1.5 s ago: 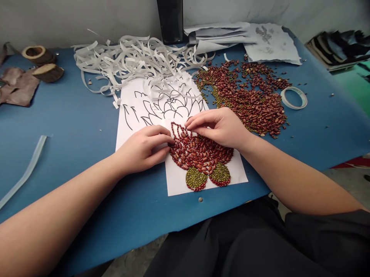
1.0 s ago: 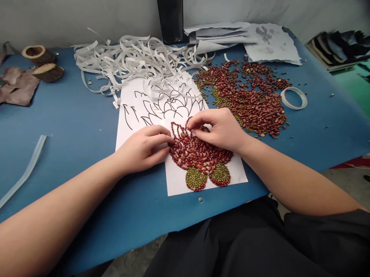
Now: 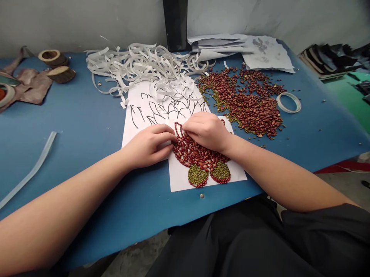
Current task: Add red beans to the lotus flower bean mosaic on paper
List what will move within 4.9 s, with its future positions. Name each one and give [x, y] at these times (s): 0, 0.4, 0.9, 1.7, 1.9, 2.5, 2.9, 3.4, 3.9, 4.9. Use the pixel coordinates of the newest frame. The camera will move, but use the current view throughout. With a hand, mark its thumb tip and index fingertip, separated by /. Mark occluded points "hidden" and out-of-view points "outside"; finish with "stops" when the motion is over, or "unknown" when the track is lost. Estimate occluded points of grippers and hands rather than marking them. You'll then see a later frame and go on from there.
red bean: hidden hidden hidden hidden hidden hidden hidden [238, 113] [195, 130] [183, 133]
right hand: [186, 127]/[186, 135] [187, 129]/[186, 137] [189, 132]/[185, 139] [188, 131]/[185, 137] [207, 116]/[197, 117] [234, 114]/[232, 112] [252, 108]/[245, 107] [238, 113]/[239, 115] [197, 129]/[194, 133] [186, 133]/[181, 137]

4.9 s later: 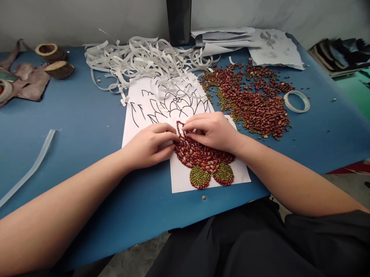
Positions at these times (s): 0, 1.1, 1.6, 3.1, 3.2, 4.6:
left hand: [173, 144]/[180, 144] [173, 143]/[180, 143] [173, 143]/[181, 143] [159, 121]/[157, 123] [157, 120]/[156, 123] [173, 199]/[203, 194]
right hand: [188, 132]/[183, 136] [188, 134]/[187, 138] [191, 132]/[185, 134] [246, 170]/[238, 162] [247, 170]/[240, 162] [308, 144]/[293, 154]

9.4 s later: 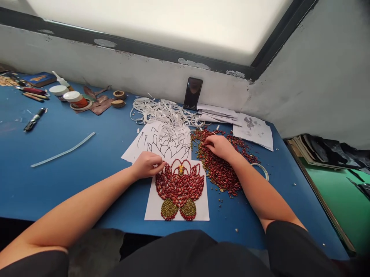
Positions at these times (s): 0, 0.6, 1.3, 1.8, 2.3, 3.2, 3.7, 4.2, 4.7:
red bean: [205, 144] [189, 162] [163, 169] [164, 170] [163, 171] [164, 171] [164, 172] [164, 170] hidden
right hand: [208, 145]/[205, 146] [188, 160]/[187, 161] [163, 168]/[162, 172] [164, 169]/[165, 173] [163, 168]/[164, 172] [164, 173]/[164, 174] [165, 172]/[165, 173] [164, 170]/[164, 173] [192, 146]/[189, 147]

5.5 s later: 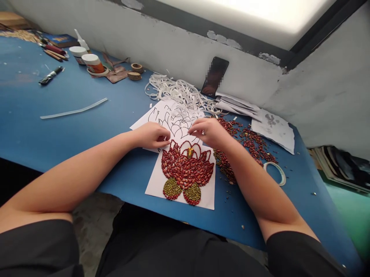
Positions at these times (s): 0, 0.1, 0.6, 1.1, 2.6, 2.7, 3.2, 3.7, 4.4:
red bean: [189, 133] [175, 140] [171, 145] [171, 145] hidden hidden hidden hidden hidden
red bean: hidden hidden hidden hidden hidden hidden hidden [220, 132] [175, 140]
right hand: [192, 132]/[188, 136] [180, 138]/[175, 144] [174, 143]/[170, 150] [172, 143]/[171, 149] [215, 123]/[209, 124] [222, 125]/[217, 125] [220, 127]/[214, 128] [225, 134]/[221, 134] [179, 141]/[176, 142]

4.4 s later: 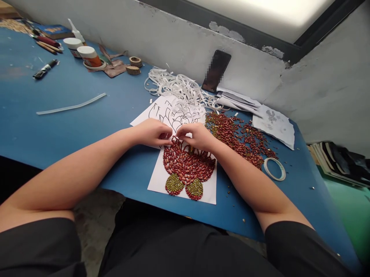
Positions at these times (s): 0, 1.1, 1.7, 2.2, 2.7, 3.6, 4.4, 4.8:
red bean: hidden hidden hidden hidden hidden hidden [232, 131] [223, 141]
right hand: [180, 138]/[178, 139] [175, 136]/[174, 138] [174, 138]/[172, 141] [174, 138]/[174, 142] [216, 118]/[210, 118] [228, 134]/[222, 132] [234, 132]/[231, 133] [225, 140]/[225, 139]

